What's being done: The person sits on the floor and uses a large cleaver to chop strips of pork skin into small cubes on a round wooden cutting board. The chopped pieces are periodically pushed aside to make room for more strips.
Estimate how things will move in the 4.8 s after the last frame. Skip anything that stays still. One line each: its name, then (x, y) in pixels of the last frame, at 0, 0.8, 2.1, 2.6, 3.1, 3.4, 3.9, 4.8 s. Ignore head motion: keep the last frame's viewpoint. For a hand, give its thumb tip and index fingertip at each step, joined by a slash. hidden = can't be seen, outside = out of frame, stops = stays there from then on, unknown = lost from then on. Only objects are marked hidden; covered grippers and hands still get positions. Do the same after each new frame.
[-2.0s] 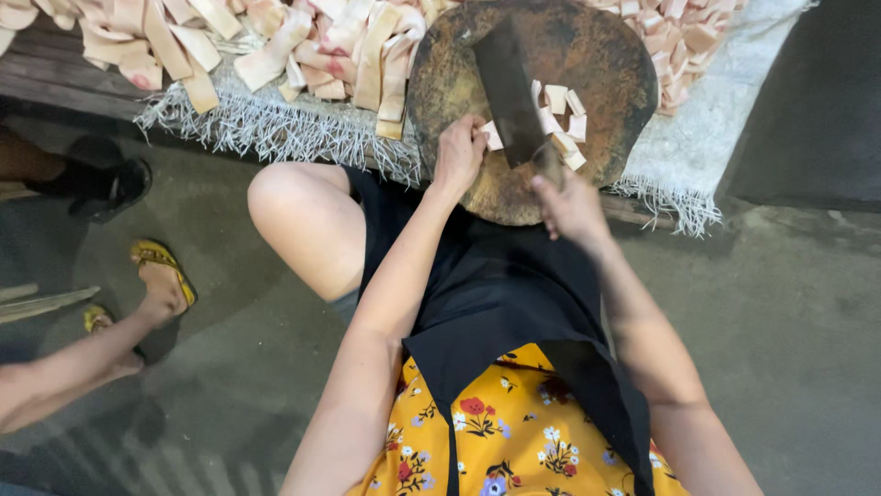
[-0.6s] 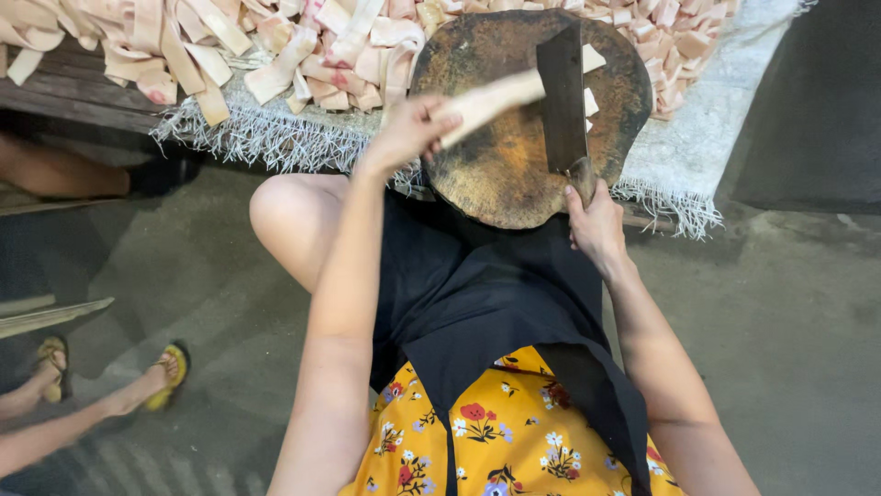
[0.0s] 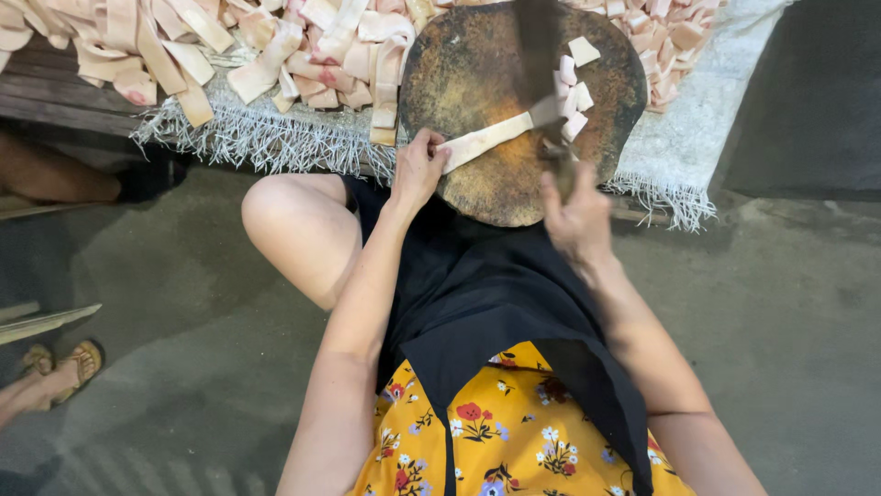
large cleaver: (544, 76) (503, 104) (522, 97) (492, 103) (541, 80) (480, 110) (483, 125) (546, 104)
pork skin strip: (387, 85) (387, 85) (387, 85) (387, 85) (387, 85) (387, 85) (387, 85) (347, 51)
left hand: (447, 150)/(439, 142) (456, 145)/(449, 135) (466, 138)/(462, 130) (467, 136)/(462, 127) (464, 134)/(464, 119) (471, 139)/(467, 125) (366, 118)/(354, 104) (346, 60)/(333, 45)
right hand: (547, 180)/(566, 174) (527, 179)/(550, 171) (543, 183)/(555, 177) (518, 192)/(540, 188) (537, 181)/(550, 176) (508, 189)/(531, 187) (522, 212)/(538, 208) (556, 187)/(578, 188)

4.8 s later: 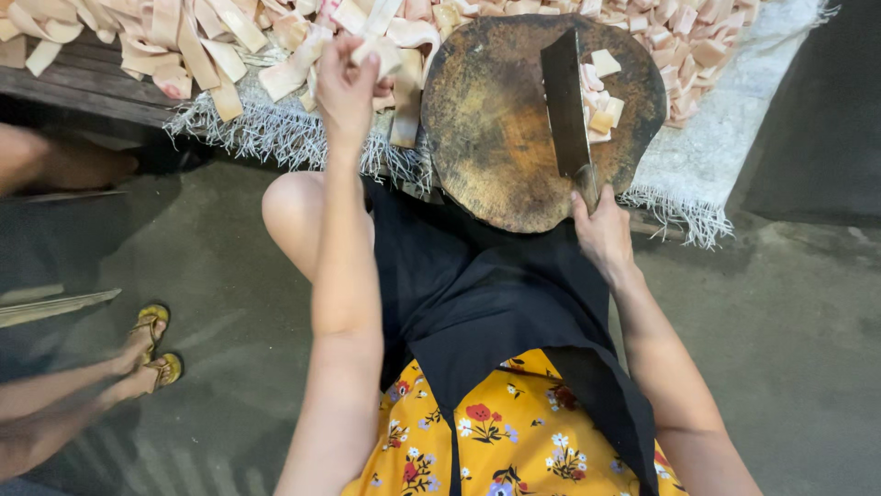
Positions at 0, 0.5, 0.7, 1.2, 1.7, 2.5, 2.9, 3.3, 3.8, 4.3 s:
large cleaver: (567, 110) (570, 109) (562, 110) (527, 106) (576, 78) (575, 79) (521, 110) (562, 85) (534, 114) (500, 119)
pork skin strip: (374, 50) (507, 125) (500, 134) (495, 137) (494, 138) (498, 141) (496, 141) (501, 141) stops
left hand: (373, 58)/(361, 44) (469, 127)/(463, 117) (462, 148)/(453, 138) (461, 149)/(450, 139) (467, 150)/(460, 141) (479, 146)/(473, 136) (482, 145)/(474, 135) (488, 144)/(481, 133) (492, 143)/(486, 135) (479, 138)/(479, 130)
right hand: (573, 193)/(595, 195) (574, 192)/(590, 188) (573, 188)/(590, 187) (544, 178)/(569, 170) (578, 163)/(592, 162) (578, 166)/(590, 164) (541, 189)/(562, 189) (567, 177)/(580, 173) (549, 191)/(561, 192) (526, 191)/(549, 188)

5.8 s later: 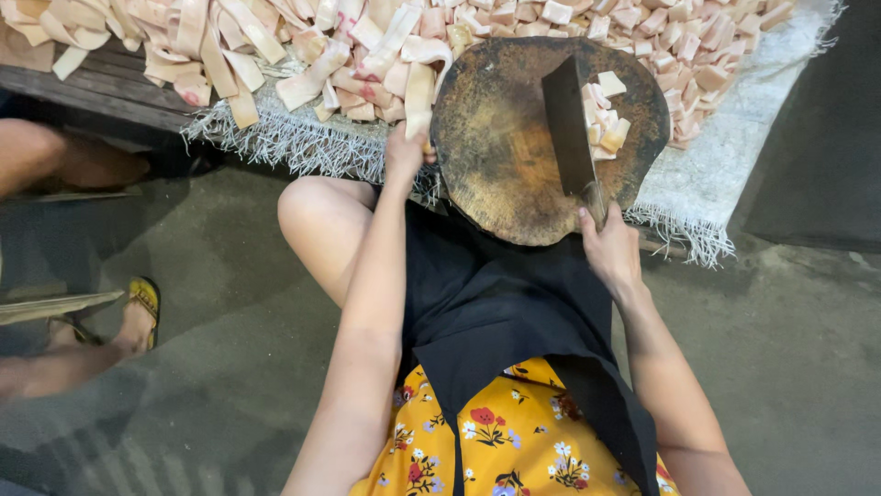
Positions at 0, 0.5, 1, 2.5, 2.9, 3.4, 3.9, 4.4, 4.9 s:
large cleaver: (570, 132) (576, 125) (580, 128) (609, 102) (560, 121) (607, 103) (584, 130) (559, 126) (618, 101)
pork skin strip: (418, 101) (524, 155) (523, 153) (514, 150) (508, 155) (513, 154) (505, 159) (503, 158) (516, 149)
left hand: (424, 132)/(421, 122) (494, 181)/(493, 146) (482, 168)/(477, 160) (476, 157)/(473, 148) (473, 158)/(472, 149) (473, 159)/(470, 150) (472, 159)/(469, 152) (470, 159)/(467, 152) (482, 151)/(478, 145)
right hand: (583, 211)/(602, 214) (581, 207)/(600, 206) (582, 208)/(600, 209) (599, 193)/(619, 183) (574, 201)/(592, 196) (591, 196)/(608, 191) (591, 205)/(595, 212) (569, 202)/(590, 202) (611, 188)/(625, 186)

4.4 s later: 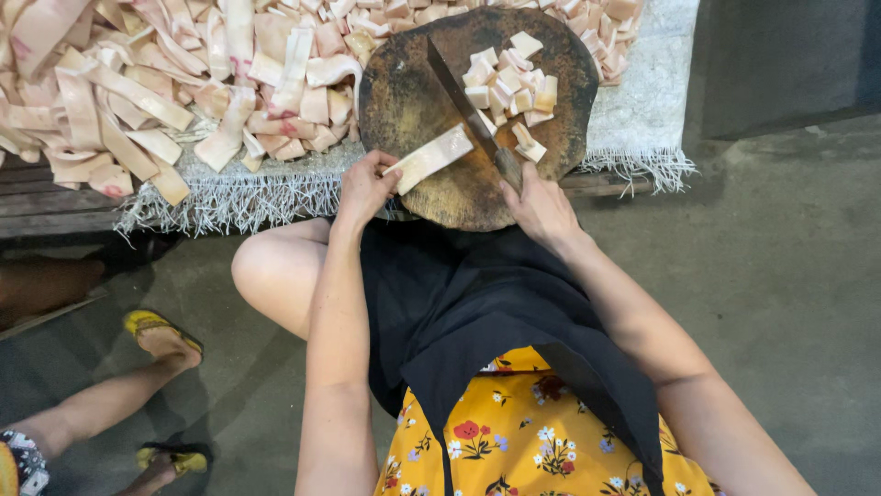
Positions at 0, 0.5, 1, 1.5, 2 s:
large cleaver: (468, 110) (509, 72) (464, 108) (518, 68) (484, 103)
pork skin strip: (429, 157) (438, 144) (428, 150) (442, 143) (436, 146)
left hand: (398, 169)/(394, 162) (406, 157)/(401, 152) (402, 159)/(398, 152) (417, 155)/(410, 146) (416, 154)/(411, 146)
right hand: (503, 181)/(525, 174) (531, 159)/(547, 151) (503, 182)/(524, 179) (527, 156)/(543, 149) (515, 179)/(528, 175)

